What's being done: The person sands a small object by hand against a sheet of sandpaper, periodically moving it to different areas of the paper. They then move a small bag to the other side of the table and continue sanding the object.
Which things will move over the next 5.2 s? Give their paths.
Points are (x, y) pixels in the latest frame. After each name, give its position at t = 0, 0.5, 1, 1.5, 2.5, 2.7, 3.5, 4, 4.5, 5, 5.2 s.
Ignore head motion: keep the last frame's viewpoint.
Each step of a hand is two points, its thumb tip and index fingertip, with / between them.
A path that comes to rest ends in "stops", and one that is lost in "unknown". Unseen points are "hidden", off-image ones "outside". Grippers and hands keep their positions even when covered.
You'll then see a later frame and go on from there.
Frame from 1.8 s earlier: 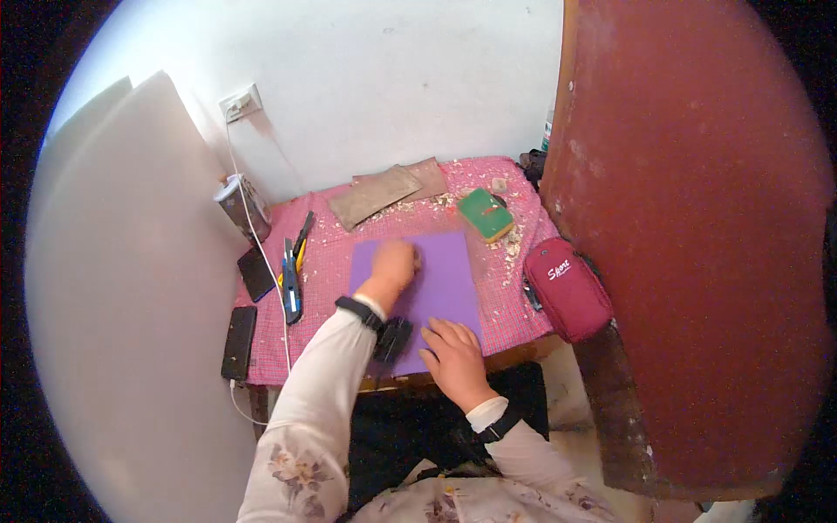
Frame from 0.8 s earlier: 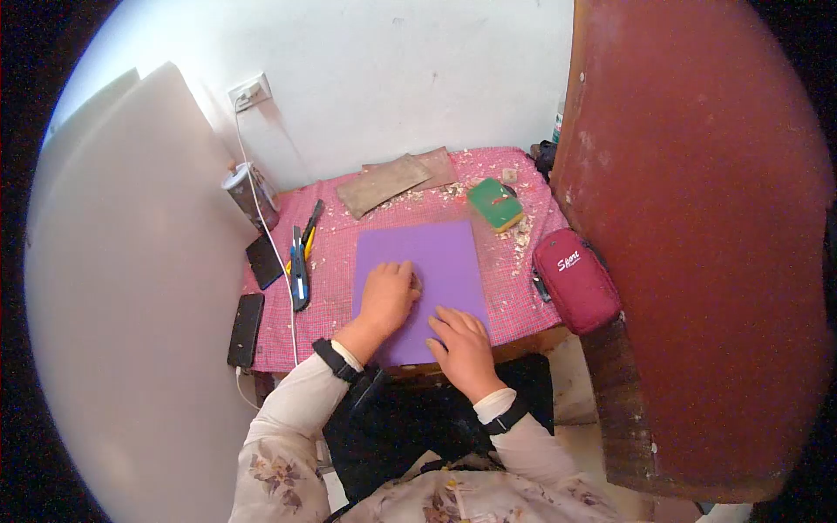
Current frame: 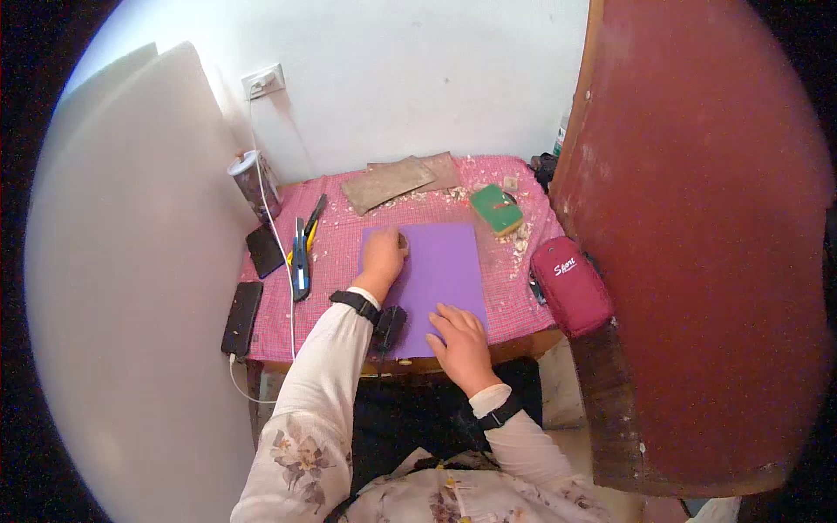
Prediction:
small round wooden disc: (400, 242) (394, 249) (406, 262) (412, 285) (404, 271) (418, 265) (414, 264) (408, 274) (415, 264) (407, 278) (417, 265)
left hand: (405, 250)/(398, 238) (397, 256)/(388, 247) (405, 272)/(401, 262) (409, 289)/(402, 271) (369, 291)/(367, 277) stops
right hand: (430, 338)/(434, 316) (429, 338)/(432, 316) (430, 339)/(434, 317) (434, 332)/(437, 314) (400, 283)/(399, 261) (414, 275)/(415, 258) (411, 265)/(422, 260) (403, 277)/(410, 269) (414, 263)/(424, 257) (405, 280)/(411, 272) (414, 270)/(419, 263)

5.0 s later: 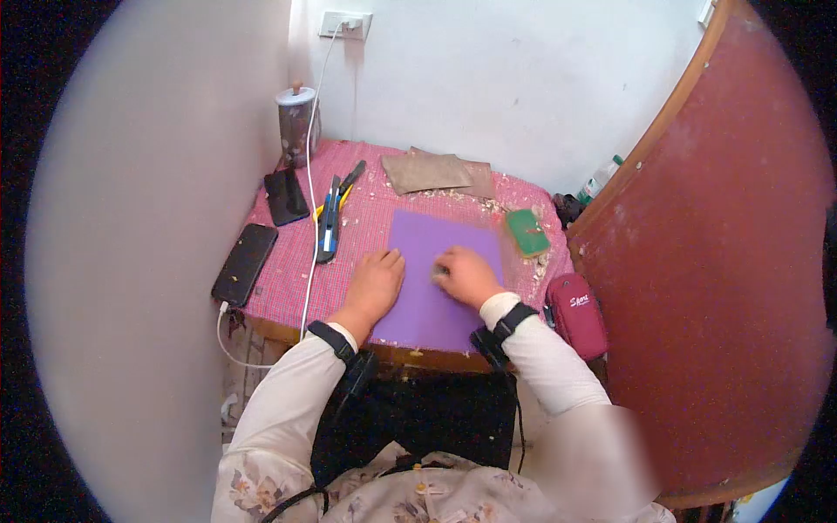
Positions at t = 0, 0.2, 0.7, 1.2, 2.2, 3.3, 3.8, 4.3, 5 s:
small round wooden disc: (439, 272) (448, 262) (439, 270) (459, 254) (452, 263) (460, 259) (453, 266) (445, 278) (446, 273)
right hand: (439, 274)/(444, 267) (446, 266)/(450, 260) (434, 273)/(437, 267) (454, 256)/(460, 252) (443, 270)/(446, 263) (455, 263)/(455, 256) (453, 268)/(456, 262) (442, 285)/(443, 275) (446, 275)/(450, 271)

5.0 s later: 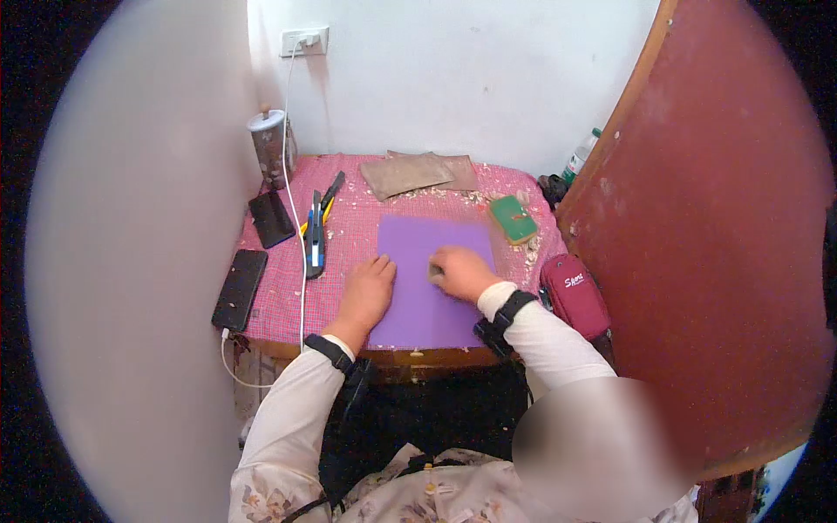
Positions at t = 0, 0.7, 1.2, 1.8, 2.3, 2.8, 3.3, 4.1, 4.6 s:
small round wooden disc: (435, 271) (430, 279) (450, 255) (443, 248) (451, 272) (457, 275) (450, 245) (452, 249) (457, 261)
left hand: (386, 281)/(392, 266) (388, 281)/(392, 267) (386, 279)/(390, 268) (387, 279)/(391, 267) (386, 278)/(391, 263) (450, 290)/(464, 265) (453, 258)/(454, 244) (458, 259)/(452, 244) (465, 265)/(456, 251)
right hand: (435, 273)/(439, 269) (432, 280)/(435, 277) (448, 256)/(454, 254) (437, 256)/(448, 242) (462, 295)/(467, 273) (481, 309)/(491, 295) stops

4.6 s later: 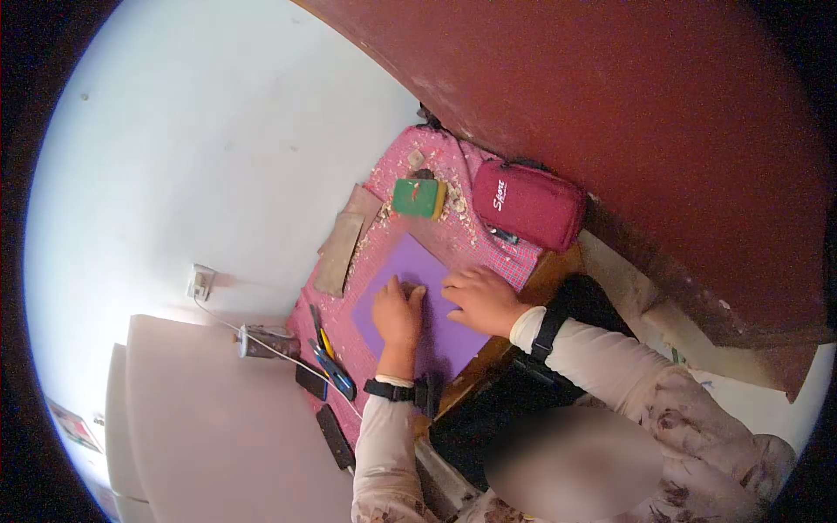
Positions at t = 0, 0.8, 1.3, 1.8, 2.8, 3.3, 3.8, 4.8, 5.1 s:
small round wooden disc: (409, 290) (395, 293) (378, 288) (390, 291) (385, 287) (379, 287) (400, 293) (384, 297) (377, 299)
left hand: (416, 287)/(399, 286) (406, 291)/(388, 291) (392, 283)/(374, 283) (399, 287)/(380, 289) (402, 285)/(385, 284) (390, 284)/(376, 286) (409, 294)/(393, 292) (393, 299)/(376, 291) (388, 295)/(374, 294)

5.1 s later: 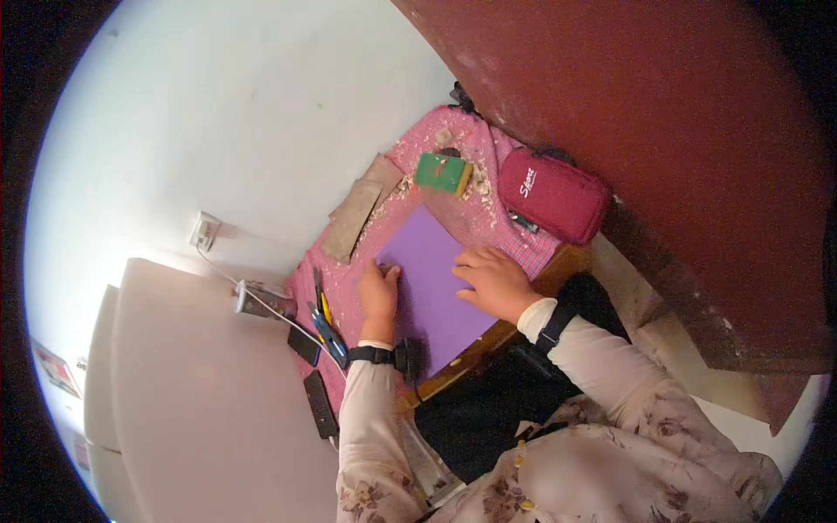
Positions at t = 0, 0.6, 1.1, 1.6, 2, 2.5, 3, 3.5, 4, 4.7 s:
small round wooden disc: (386, 269) (412, 277) (384, 271) (402, 274) (409, 274) (403, 279) (380, 279) (406, 282) (413, 288) (425, 290)
left hand: (398, 267)/(384, 264) (421, 282)/(405, 275) (400, 271)/(385, 270) (413, 277)/(396, 270) (420, 280)/(401, 265) (414, 284)/(400, 278) (394, 279)/(378, 273) (416, 287)/(399, 274) (422, 292)/(405, 281) (427, 289)/(408, 270)

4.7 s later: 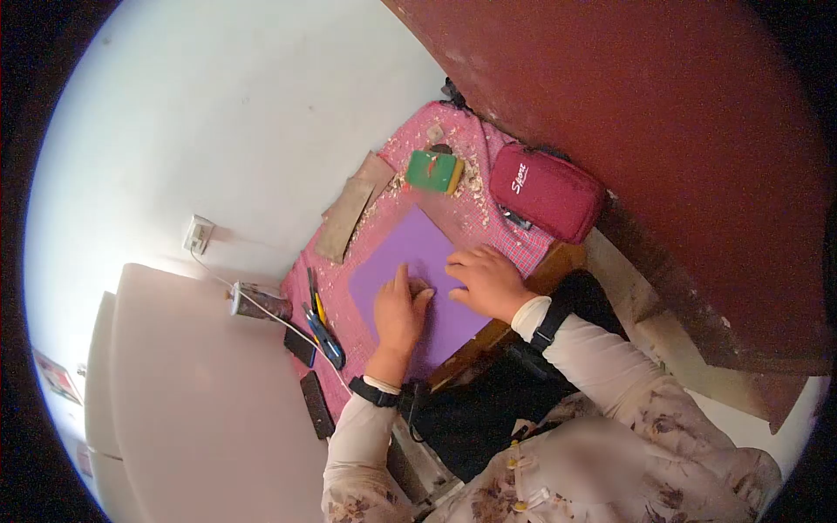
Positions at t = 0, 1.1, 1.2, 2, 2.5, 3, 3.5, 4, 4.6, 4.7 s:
small round wooden disc: (417, 289) (423, 286) (418, 283) (410, 276) (391, 280) (387, 280) (392, 293) (395, 282) (399, 297) (394, 292)
left hand: (419, 288)/(400, 269) (423, 289)/(404, 267) (427, 288)/(406, 265) (424, 283)/(402, 261) (366, 322)/(355, 308) (373, 331)/(364, 320) stops
right hand: (453, 294)/(452, 272) (454, 293)/(451, 271) (454, 296)/(453, 275) (454, 295)/(452, 275) (451, 293)/(444, 268) (391, 290)/(374, 278) (398, 305)/(388, 292) (397, 297)/(398, 285) (400, 304)/(399, 293) (393, 305)/(392, 293)

